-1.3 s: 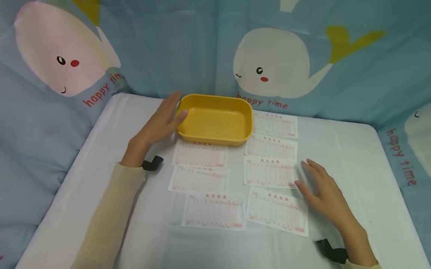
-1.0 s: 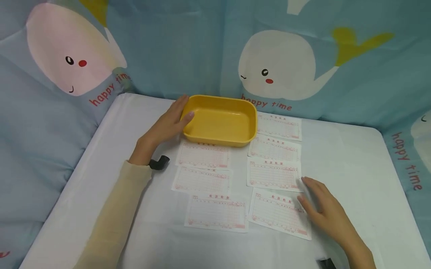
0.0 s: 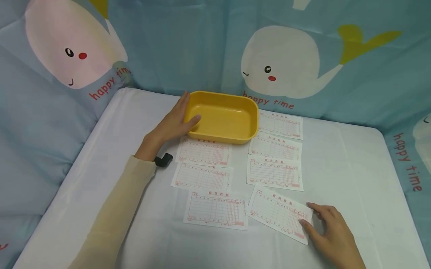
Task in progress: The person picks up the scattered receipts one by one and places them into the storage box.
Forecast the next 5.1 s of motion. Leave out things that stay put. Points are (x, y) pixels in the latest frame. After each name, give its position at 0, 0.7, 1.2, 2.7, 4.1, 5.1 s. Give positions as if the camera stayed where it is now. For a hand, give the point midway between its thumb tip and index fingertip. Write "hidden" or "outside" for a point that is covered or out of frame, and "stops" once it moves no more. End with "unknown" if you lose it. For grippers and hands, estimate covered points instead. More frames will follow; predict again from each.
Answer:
white receipt with red print: (279, 215) (279, 214) (284, 209) (273, 151) (240, 108) (223, 114)
right hand: (302, 216) (303, 221) (309, 220) (298, 161) (262, 109) (238, 106)

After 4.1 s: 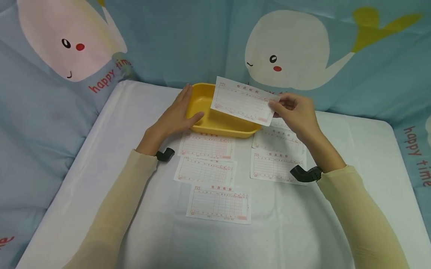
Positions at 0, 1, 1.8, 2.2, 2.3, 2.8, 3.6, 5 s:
white receipt with red print: (244, 102) (226, 108) (225, 118) stops
right hand: (267, 103) (242, 99) (244, 93) (251, 96) (254, 98) (266, 127) (294, 160) (296, 164)

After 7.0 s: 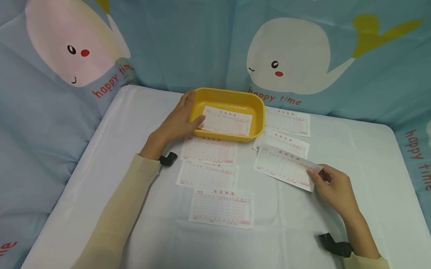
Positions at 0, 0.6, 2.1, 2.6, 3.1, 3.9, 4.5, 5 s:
white receipt with red print: (286, 166) (285, 150) (246, 105) (235, 102) (231, 107) (228, 110) (227, 121) (227, 121)
right hand: (308, 173) (307, 156) (267, 105) (253, 99) (245, 100) (242, 98) (249, 97) (272, 108)

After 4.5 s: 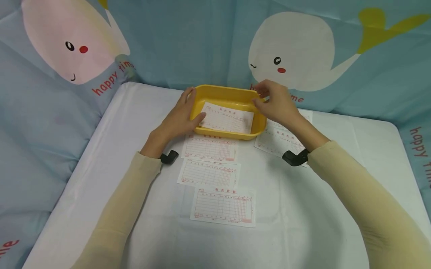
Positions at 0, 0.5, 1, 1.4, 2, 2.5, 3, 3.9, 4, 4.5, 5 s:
white receipt with red print: (277, 143) (277, 143) (277, 143) (277, 143) (277, 143) (283, 144) (282, 144) (284, 143) (285, 144) (292, 146) (291, 147)
right hand: (251, 94) (274, 105) (289, 126) (294, 136) (304, 142) (305, 143) (303, 146) (305, 146) (306, 145) (311, 150) (313, 147)

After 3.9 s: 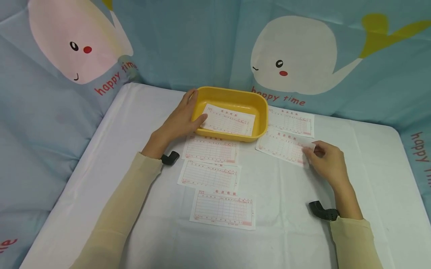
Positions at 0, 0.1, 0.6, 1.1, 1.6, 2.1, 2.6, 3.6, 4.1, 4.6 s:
white receipt with red print: (284, 146) (285, 147) (290, 150) (290, 151) (295, 151) (298, 143) (302, 128) (259, 106) (246, 107) (236, 110)
right hand: (305, 149) (306, 148) (311, 153) (313, 151) (322, 149) (327, 142) (333, 132) (283, 102) (266, 99) (253, 101)

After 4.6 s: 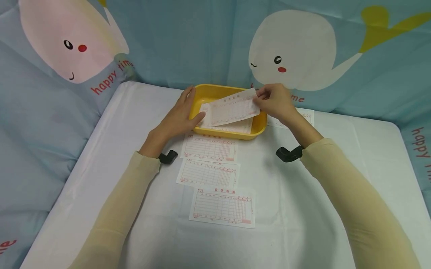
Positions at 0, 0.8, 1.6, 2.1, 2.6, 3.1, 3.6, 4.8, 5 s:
white receipt with red print: (234, 108) (226, 110) (227, 111) (226, 117) stops
white receipt with red print: (302, 117) (302, 117) (302, 117) (302, 117) (302, 117) (302, 117) (302, 117) (302, 117) (291, 116)
right hand: (252, 98) (243, 101) (244, 100) (242, 97) (248, 92) (277, 90) (294, 102) (304, 112) (304, 112)

